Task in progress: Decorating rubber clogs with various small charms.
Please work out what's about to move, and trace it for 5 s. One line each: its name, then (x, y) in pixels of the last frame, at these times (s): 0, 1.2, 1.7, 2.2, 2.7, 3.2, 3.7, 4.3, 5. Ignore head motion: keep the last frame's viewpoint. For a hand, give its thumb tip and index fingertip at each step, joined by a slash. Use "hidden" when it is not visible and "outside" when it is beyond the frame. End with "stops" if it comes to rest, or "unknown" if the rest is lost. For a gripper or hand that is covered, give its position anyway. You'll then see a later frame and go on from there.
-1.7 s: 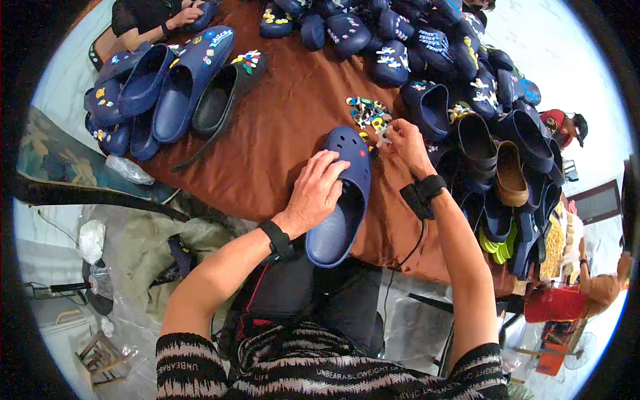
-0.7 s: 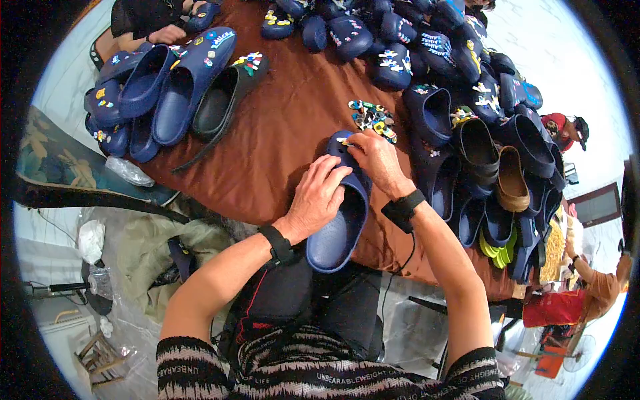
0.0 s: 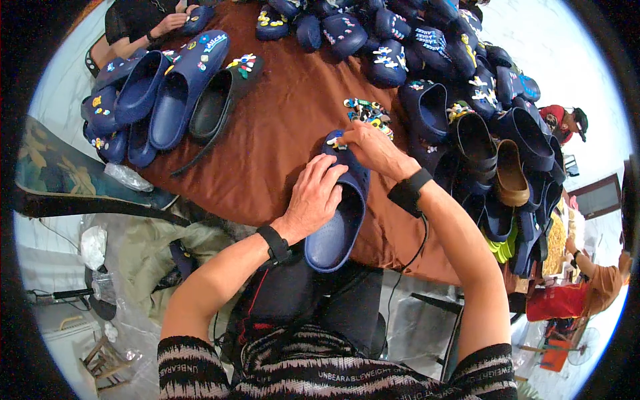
left hand: (338, 186)/(344, 168) (333, 186)/(343, 167) (333, 186)/(343, 168) (333, 188)/(343, 168) (332, 187)/(344, 168) (331, 187)/(341, 166) (329, 186)/(340, 166) (330, 185)/(341, 166) (327, 184)/(332, 153)
right hand: (352, 144)/(342, 141) (349, 136)/(349, 136) (349, 147)/(346, 145) (347, 151)/(344, 146) (337, 143)/(334, 135) (348, 145)/(330, 137) (357, 142)/(336, 129) (372, 149)/(374, 145) (368, 160)/(374, 157)

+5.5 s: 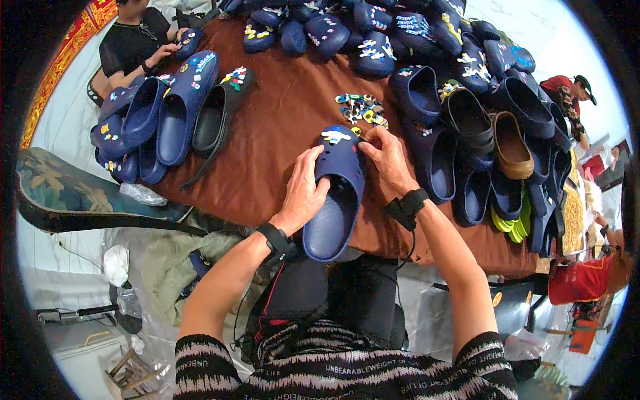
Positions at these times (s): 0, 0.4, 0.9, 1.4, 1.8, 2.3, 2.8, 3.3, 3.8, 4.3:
white and green charm: hidden hidden hidden hidden hidden hidden (369, 117) (364, 147) (359, 166) (355, 166)
left hand: (320, 177)/(317, 145) (324, 178)/(315, 143) (328, 178)/(318, 144) (328, 179)/(322, 150) (333, 177)/(319, 147) stops
right hand: (361, 146)/(366, 141) (338, 149)/(339, 140) (338, 151)/(331, 147) (345, 155)/(328, 153) (355, 146)/(345, 142) (380, 121)/(383, 121) (374, 123)/(377, 116) (369, 146)/(367, 148) (361, 164)/(367, 170) (355, 165)/(368, 178)

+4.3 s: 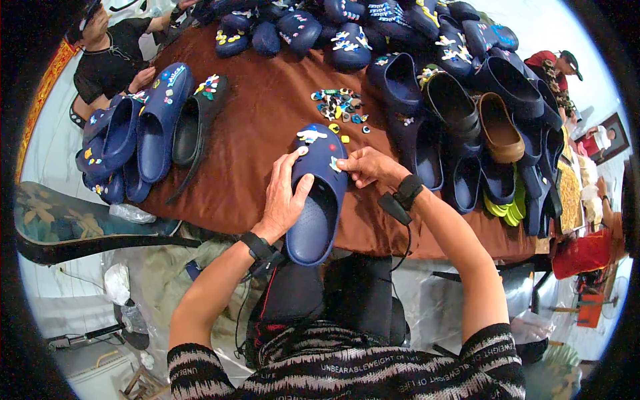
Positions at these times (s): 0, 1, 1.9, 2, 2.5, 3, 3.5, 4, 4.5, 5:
small pale pink charm: hidden (361, 126) (338, 175) (336, 176) (335, 176) (337, 177) (338, 177) (337, 177) hidden hidden
small dark oblong charm: hidden hidden hidden hidden hidden hidden (362, 118) (343, 121) (304, 151) hidden
right hand: (335, 163)/(350, 174) (356, 131)/(365, 128) (341, 171)/(343, 175) (339, 173)/(342, 177) (334, 175)/(343, 183) (337, 177)/(351, 189) (364, 121)/(365, 113) (346, 125)/(345, 127) (314, 152)/(309, 149) (312, 164)/(310, 161)

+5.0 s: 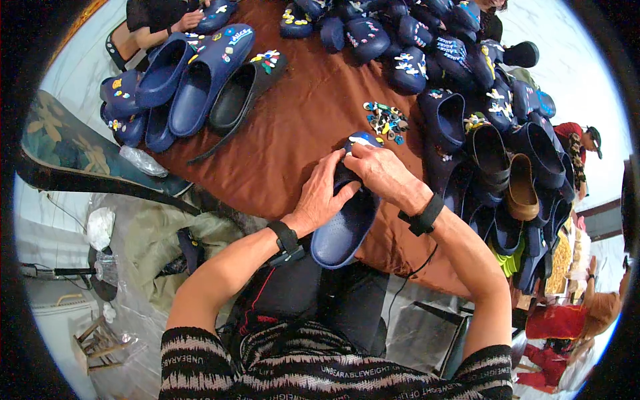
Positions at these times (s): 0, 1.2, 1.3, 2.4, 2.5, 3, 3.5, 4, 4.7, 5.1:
navy clog with a red dot charm: (348, 200) (353, 201) (354, 200) (392, 214) (400, 213) (534, 149) (507, 150) (525, 151) stops
white long-eared cartoon charm: (360, 142) (363, 144) (363, 144) (371, 146) (383, 143) hidden hidden hidden hidden hidden
round white charm: hidden (350, 157) (351, 156) (367, 160) (378, 157) hidden hidden hidden hidden hidden
white and green charm: hidden hidden (380, 177) (397, 177) (408, 175) hidden hidden hidden hidden hidden
small pale pink charm: hidden hidden (377, 191) (400, 189) (411, 189) hidden hidden hidden hidden hidden
small dark oblong charm: hidden (345, 163) (345, 163) (365, 169) (377, 166) hidden hidden hidden hidden hidden
left hand: (355, 184)/(338, 149) (354, 184)/(342, 154) (355, 182)/(343, 153) (354, 156)/(357, 141) (363, 159)/(367, 146) outside outside outside (240, 116)/(235, 106) (252, 105)/(242, 95)
right hand: (354, 171)/(352, 166) (376, 170)/(370, 162) (384, 174)/(382, 168) (398, 222)/(409, 198) (408, 222)/(419, 199) (541, 165)/(539, 165) (517, 161)/(524, 163) (498, 172)/(497, 162) (379, 213)/(380, 209) (376, 215)/(379, 211)

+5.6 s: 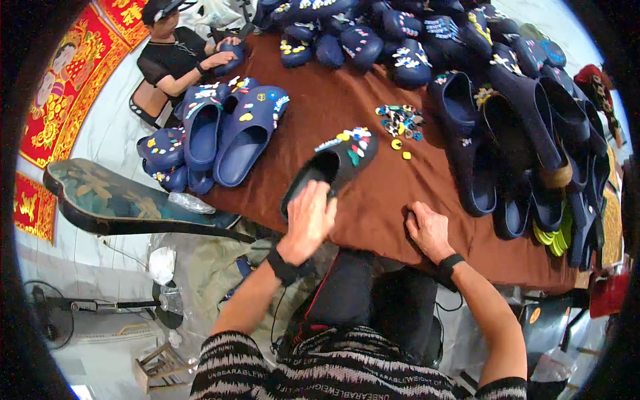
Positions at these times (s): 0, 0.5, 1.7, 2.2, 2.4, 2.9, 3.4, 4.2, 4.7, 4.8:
black clog with strap: (330, 174) (360, 191) (361, 192) (356, 196) (354, 196) (352, 199) (355, 197) stops
white and blue charm: (361, 133) (382, 149) (394, 147) (392, 143) hidden hidden hidden hidden hidden hidden
teal green charm: (354, 157) (381, 184) (393, 188) hidden hidden hidden (384, 186) stops
left hand: (333, 200)/(326, 190) (360, 231)/(359, 202) (381, 215)/(380, 182) (380, 214)/(379, 178) (379, 214)/(378, 179) (378, 210)/(373, 175) stops
right hand: (409, 217)/(412, 211) (410, 220)/(414, 213) (388, 149)/(396, 145) (387, 149)/(392, 142) (385, 150)/(390, 143) (375, 153)/(381, 152) (391, 159)/(392, 153) (390, 166)/(389, 158) (393, 166)/(389, 161) (394, 168)/(389, 163)

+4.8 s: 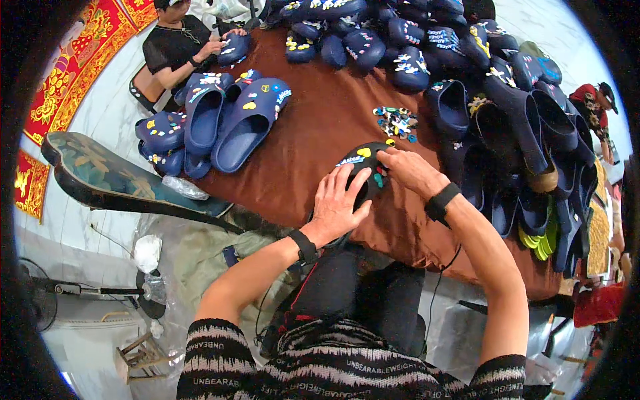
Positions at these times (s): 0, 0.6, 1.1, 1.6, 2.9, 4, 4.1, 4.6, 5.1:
right hand: (387, 165)/(383, 161) (383, 164)/(384, 159) (398, 148)/(393, 139) (385, 177)/(382, 172) (392, 160)/(385, 175) (372, 172)/(380, 176) (376, 169)/(381, 173) (376, 164)/(386, 162) (387, 174)/(385, 176)

